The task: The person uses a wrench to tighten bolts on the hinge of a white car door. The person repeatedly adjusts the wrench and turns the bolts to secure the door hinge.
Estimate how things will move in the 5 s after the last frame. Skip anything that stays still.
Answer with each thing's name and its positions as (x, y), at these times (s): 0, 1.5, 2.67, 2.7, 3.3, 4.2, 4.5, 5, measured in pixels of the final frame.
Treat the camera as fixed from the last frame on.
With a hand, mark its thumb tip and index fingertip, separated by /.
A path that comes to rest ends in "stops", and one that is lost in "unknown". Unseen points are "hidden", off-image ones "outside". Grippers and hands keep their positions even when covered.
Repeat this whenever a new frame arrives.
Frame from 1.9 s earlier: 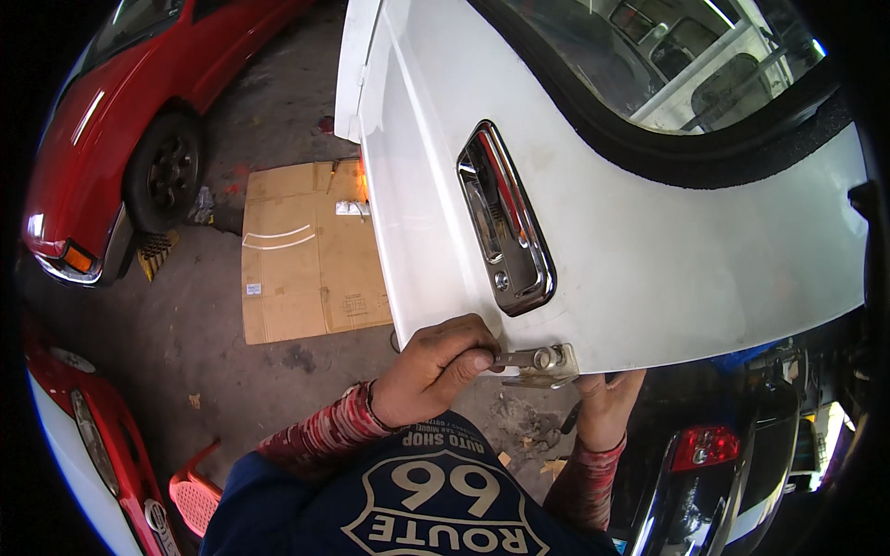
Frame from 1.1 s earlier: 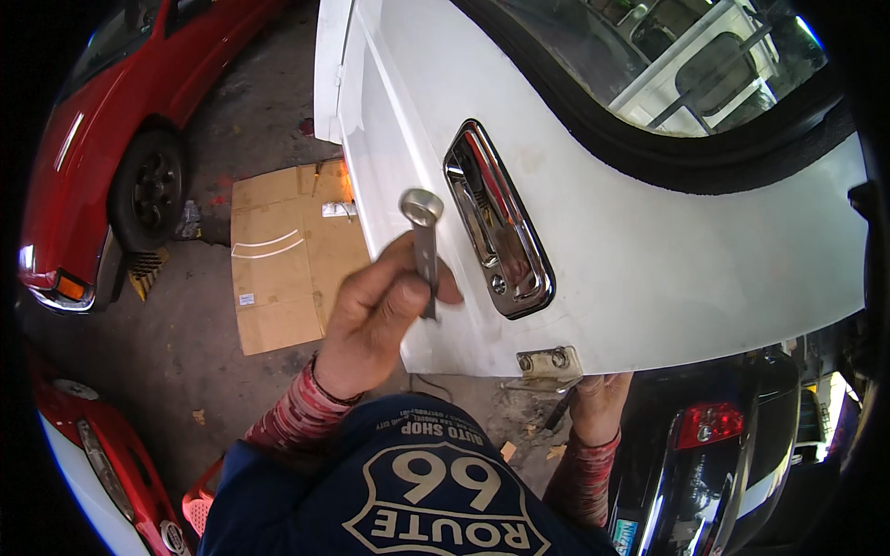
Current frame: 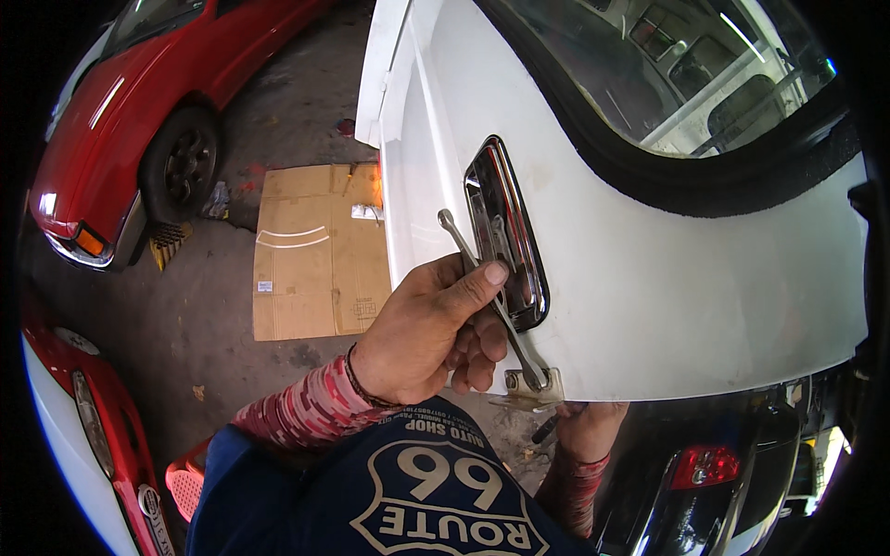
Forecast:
silver combination wrench: (492, 299) (632, 267) (497, 297) (501, 283) (555, 250) (418, 265) (387, 333) (396, 367)
socket ratchet with black grip: (548, 427) (560, 434) (548, 442) (549, 435) (551, 437) (569, 414) (564, 391) (560, 373)
white vehicle door with window: (584, 208) (584, 208) (584, 208) (584, 208) (584, 208) (608, 221) (587, 221) (500, 203)
left hand: (496, 257)/(506, 296) (617, 334)/(591, 310) (501, 253)/(518, 278) (506, 250)/(520, 275) (588, 284)/(563, 259) (437, 267)/(452, 260) (373, 306)/(385, 319) (410, 354)/(415, 353)
right hand: (576, 379)/(583, 360) (598, 360)/(596, 349) (603, 367)/(597, 370) (603, 365)/(599, 366) (604, 363)/(601, 352) (607, 380)/(590, 397) (581, 375)/(565, 382) (571, 367)/(549, 373)

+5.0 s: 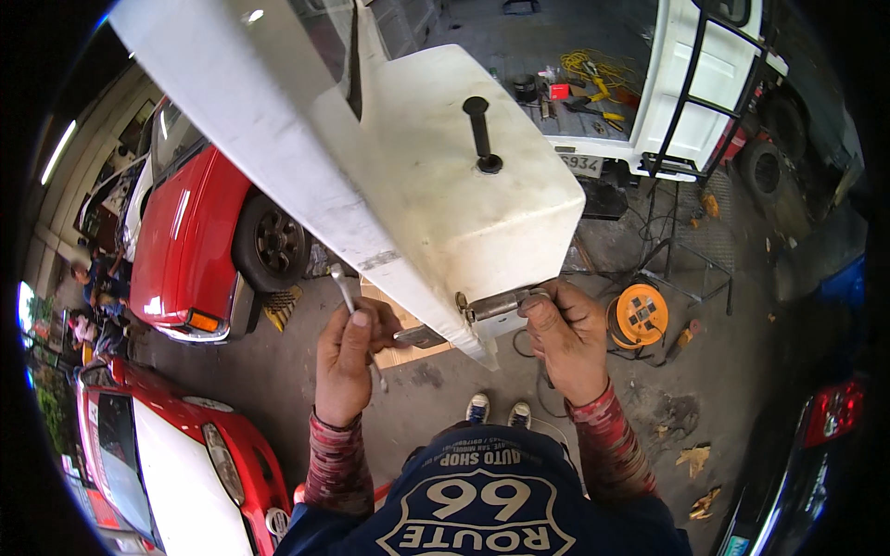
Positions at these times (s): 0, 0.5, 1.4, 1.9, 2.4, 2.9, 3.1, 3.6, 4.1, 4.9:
silver combination wrench: (357, 322) (390, 316) (430, 312) (434, 313) (427, 284) (442, 346) (449, 354) (452, 292) (437, 302) (451, 369)
white vehicle door with window: (327, 181) (406, 163) (406, 148) stops
left hand: (360, 309)/(382, 312) (417, 320)/(424, 322) (440, 343)/(437, 323) (451, 331)/(440, 314) (429, 307)/(436, 299) (422, 347)/(438, 379) (437, 357)/(442, 387) (444, 295)/(441, 282) (425, 290)/(425, 279) (435, 366)/(445, 395)
right hand: (530, 298)/(524, 312) (530, 309)/(527, 303) (502, 345)/(510, 314) (508, 314)/(552, 269) (566, 309)/(610, 266) (553, 350)/(582, 323) (550, 359)/(562, 335) (554, 342)/(570, 332) (555, 384)/(571, 368) (575, 402)/(605, 387)

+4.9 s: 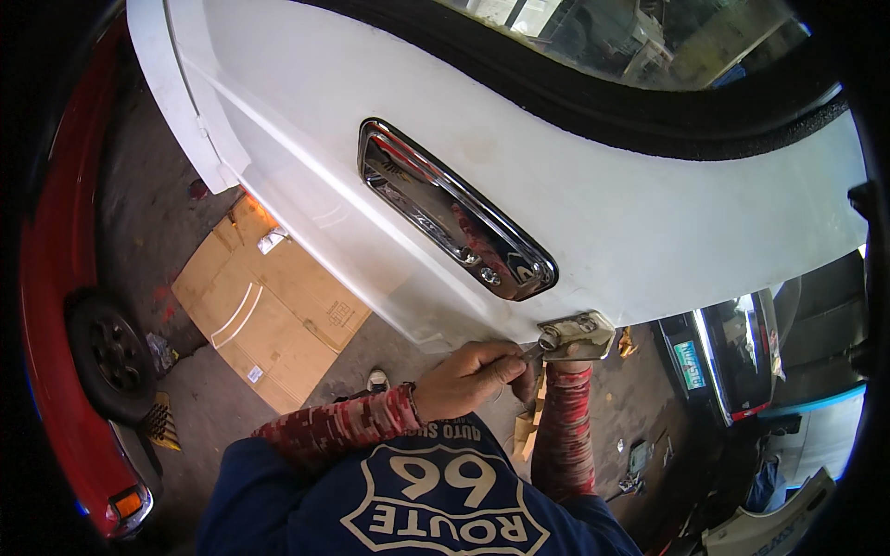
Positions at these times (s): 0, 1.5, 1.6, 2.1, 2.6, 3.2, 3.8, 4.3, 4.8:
silver combination wrench: (530, 356) (536, 365) (537, 361) (497, 285) (494, 352) (534, 347) (499, 298) (524, 307) (511, 331)
left hand: (525, 363)/(532, 380) (532, 375)/(535, 396) (530, 370)/(534, 392) (469, 281)/(455, 252) (484, 357)/(472, 368) (530, 354)/(534, 380) (466, 296)/(448, 280) (479, 299)/(481, 250) (579, 286)/(570, 274)
right hand: (569, 320)/(580, 296) (569, 323)/(570, 304) (566, 324)/(565, 303) (581, 295)/(584, 272) (563, 306)/(578, 286) (531, 318)/(556, 288) (555, 300)/(557, 277) (580, 299)/(580, 270) (584, 289)/(586, 259)

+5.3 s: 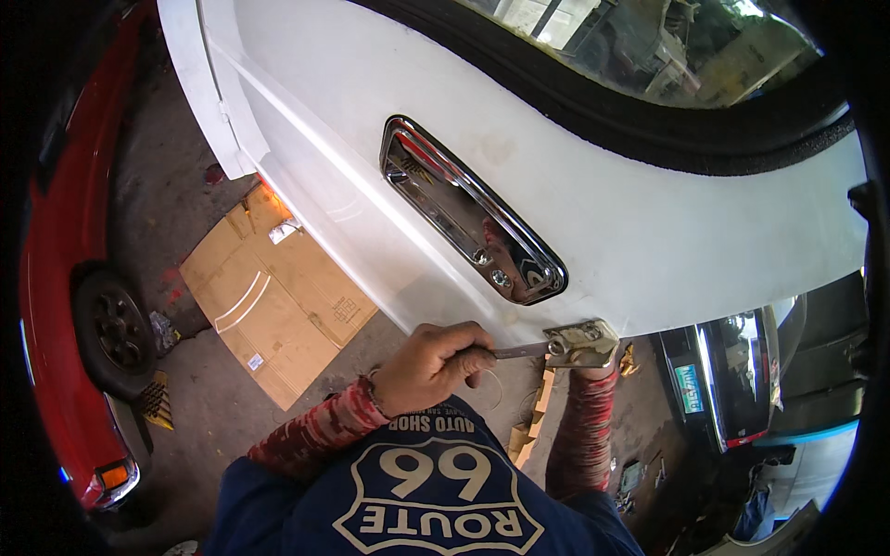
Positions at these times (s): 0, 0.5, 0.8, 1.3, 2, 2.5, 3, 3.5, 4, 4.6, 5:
silver combination wrench: (506, 353) (540, 355) (503, 317) (574, 341) (521, 349) (490, 294) (495, 300) (497, 349) (526, 348) (490, 291) (478, 301)
left hand: (491, 358)/(488, 355) (534, 363)/(538, 377) (488, 315)/(479, 308) (535, 298)/(528, 270) (518, 359)/(519, 373) (455, 288)/(454, 288) (467, 295)/(455, 273) (481, 360)/(482, 378) (523, 358)/(526, 380) (459, 283)/(445, 271) (463, 314)/(438, 303)
right hand: (565, 325)/(571, 299) (550, 327)/(553, 305) (565, 319)/(560, 298) (563, 312)/(567, 286) (568, 302)/(573, 261) (583, 287)/(575, 271) (580, 295)/(576, 282) (582, 296)/(576, 291) (585, 297)/(576, 268) (577, 291)/(576, 273) (579, 301)/(575, 280)

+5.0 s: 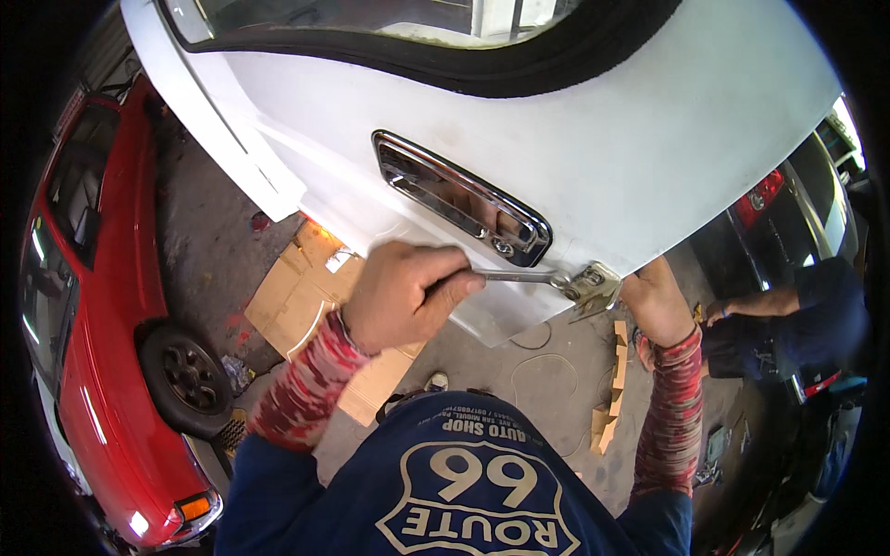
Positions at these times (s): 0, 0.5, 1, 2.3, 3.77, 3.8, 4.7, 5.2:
silver combination wrench: (501, 275) (560, 328) (559, 327) (598, 318) (520, 293) (515, 288) (512, 316) (556, 324)
white vehicle door with window: (501, 132) (323, 114) stops
left hand: (488, 289)/(466, 285) (553, 347)/(555, 372) (550, 344)/(551, 370) (594, 334)/(594, 359) (498, 294)/(471, 276) (497, 291)/(469, 271) (495, 321)/(484, 321) (541, 336)/(537, 345)
right hand: (601, 257)/(598, 239) (623, 270)/(616, 247) (624, 271)/(616, 251) (654, 263)/(648, 247) (633, 298)/(623, 271) (632, 298)/(622, 271) (611, 282)/(608, 258) (635, 292)/(641, 254)

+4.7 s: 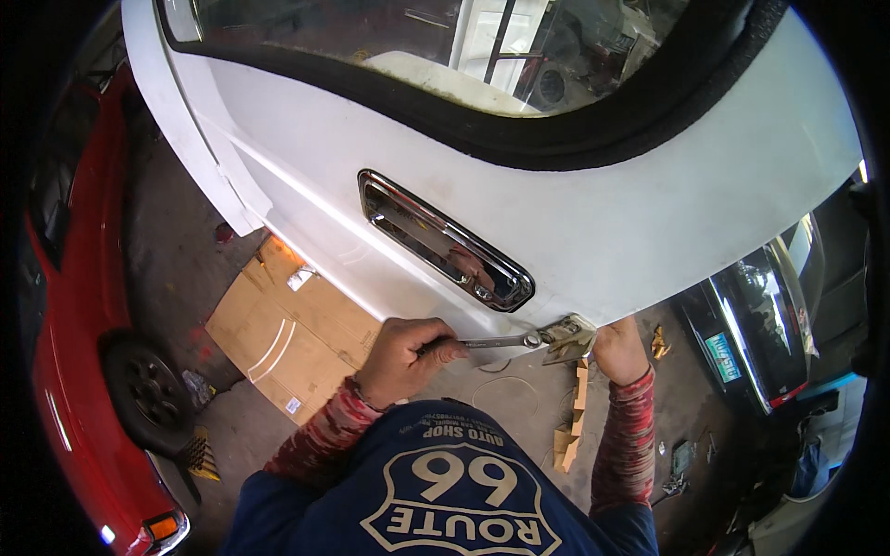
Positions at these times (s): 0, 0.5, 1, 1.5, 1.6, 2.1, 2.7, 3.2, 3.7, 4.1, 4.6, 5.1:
silver combination wrench: (481, 343) (522, 350) (524, 351) (541, 337) (540, 339) (531, 352) (498, 342) (478, 335) (522, 360) (521, 355) (493, 342) (485, 331)
left hand: (466, 348)/(454, 348) (508, 362)/(504, 369) (508, 360)/(509, 368) (533, 357)/(528, 373) (532, 359)/(528, 373) (518, 369)/(518, 381) (493, 353)/(492, 359) (472, 340)/(469, 346) (516, 372)/(517, 382) (522, 366)/(521, 375) (483, 348)/(468, 342) (454, 334)/(449, 315)
right hand: (576, 311)/(573, 287) (598, 319)/(605, 283) (596, 314)/(607, 282) (599, 301)/(598, 272) (609, 292)/(609, 266) (625, 274)/(630, 248) (544, 350)/(567, 281) (535, 359)/(571, 275) (542, 362)/(572, 287) (543, 338)/(571, 280) (554, 346)/(575, 282) (552, 353)/(572, 281)

